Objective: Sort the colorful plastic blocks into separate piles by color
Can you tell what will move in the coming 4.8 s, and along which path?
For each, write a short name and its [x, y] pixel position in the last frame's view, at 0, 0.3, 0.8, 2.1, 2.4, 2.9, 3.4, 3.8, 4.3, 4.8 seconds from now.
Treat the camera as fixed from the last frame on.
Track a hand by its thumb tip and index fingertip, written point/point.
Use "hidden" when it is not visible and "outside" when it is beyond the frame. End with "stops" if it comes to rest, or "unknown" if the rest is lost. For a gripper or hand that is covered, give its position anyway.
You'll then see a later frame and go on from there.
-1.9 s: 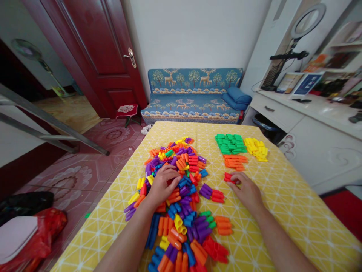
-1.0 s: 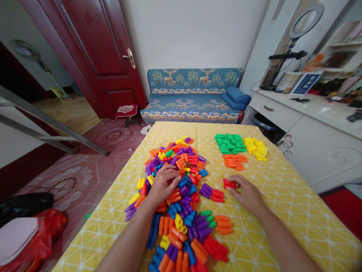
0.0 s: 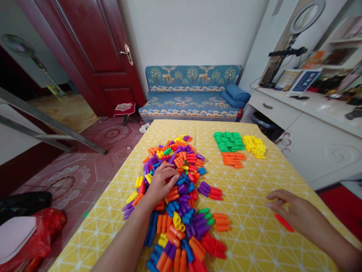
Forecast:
red plastic block: [216, 193] [212, 193] [222, 192] [244, 223] stops
orange plastic block: hidden hidden hidden hidden hidden hidden [197, 197] [210, 194] [204, 203] [206, 201]
purple plastic block: hidden hidden hidden hidden hidden hidden [193, 193] [201, 191] [203, 190] [199, 203]
left hand: [178, 176]/[181, 177] [179, 176]/[182, 177] [179, 176]/[182, 178] [170, 168]/[174, 163] [170, 166]/[164, 153] [172, 172]/[175, 165] [194, 179]/[198, 182] [197, 184]/[202, 175] [202, 198]/[209, 186] [189, 182]/[189, 170]
right hand: [266, 202]/[269, 200] [215, 199]/[210, 191] [226, 197]/[221, 190] [221, 199]/[221, 196] [217, 186]/[216, 187] [219, 186]/[217, 187] [214, 189]/[211, 186] [207, 200]/[204, 184] [200, 208]/[201, 191] [204, 202]/[203, 193]

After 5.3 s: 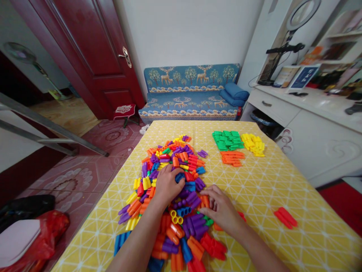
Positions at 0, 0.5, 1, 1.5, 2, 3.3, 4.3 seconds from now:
orange plastic block: [205, 201] [210, 198] [208, 199] [258, 173] [251, 173] [208, 197] [210, 199]
yellow plastic block: hidden hidden hidden hidden hidden [162, 179] [180, 176]
left hand: [182, 178]/[184, 172] [182, 174]/[184, 172] [178, 173]/[183, 169] [179, 173]/[183, 169] [179, 173]/[183, 170] [152, 185]/[155, 169] [180, 181]/[184, 171]
right hand: [201, 209]/[198, 196] [245, 173]/[244, 172] [217, 206]/[203, 192] [262, 177]/[251, 168] [250, 176]/[247, 169] [200, 196]/[198, 185] [200, 196]/[199, 183]

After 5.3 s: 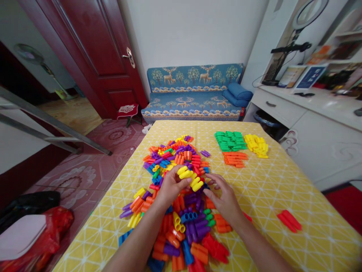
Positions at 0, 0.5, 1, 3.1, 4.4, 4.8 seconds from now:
yellow plastic block: [196, 184] [224, 171] [261, 138] hidden hidden hidden
yellow plastic block: [184, 173] [183, 172] [182, 172] [260, 140] hidden hidden
left hand: [194, 179]/[187, 173] [191, 178]/[187, 172] [191, 176]/[186, 172] [189, 177]/[188, 164] [169, 170]/[173, 160] [174, 169]/[176, 159]
right hand: [205, 188]/[205, 176] [221, 171]/[220, 167] [261, 136]/[260, 134] [255, 140]/[255, 137] [194, 187]/[193, 180] [194, 187]/[192, 182]

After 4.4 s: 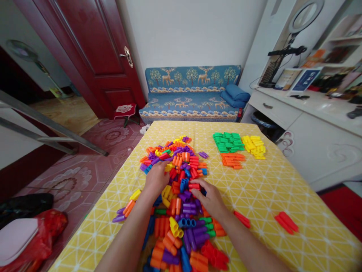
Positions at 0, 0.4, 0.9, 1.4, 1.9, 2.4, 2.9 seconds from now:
left hand: [167, 172]/[171, 162] [172, 171]/[173, 161] [172, 170]/[174, 163] [171, 164]/[177, 156] [177, 172]/[180, 167] [177, 179]/[181, 175] [181, 198]/[185, 182]

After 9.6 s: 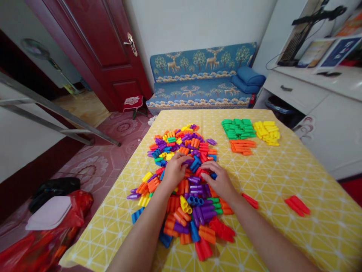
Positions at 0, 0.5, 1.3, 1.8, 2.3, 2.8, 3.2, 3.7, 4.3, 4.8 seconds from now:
red plastic block: [250, 201] [250, 201] [250, 201] [250, 202] [277, 177] [285, 167] [267, 170] [225, 172] [214, 170] hidden
purple plastic block: [189, 161] [199, 169] [229, 176] [228, 175] [228, 175] [228, 175] [228, 175] [228, 175] hidden hidden
left hand: [187, 164]/[194, 159] [199, 173]/[196, 162] [193, 168]/[196, 168] [193, 168]/[196, 169] [193, 168]/[196, 168] [193, 168]/[196, 168] [193, 169]/[196, 169] [193, 169]/[196, 169] [186, 163]/[190, 162] [164, 151]/[166, 148]
right hand: [202, 173]/[200, 170] [199, 177]/[198, 163] [231, 172]/[229, 169] [254, 212]/[245, 196] [275, 181]/[277, 172] [285, 171]/[283, 165] [267, 174]/[264, 168] [225, 177]/[221, 171] [216, 220]/[211, 185] [196, 189]/[189, 172]

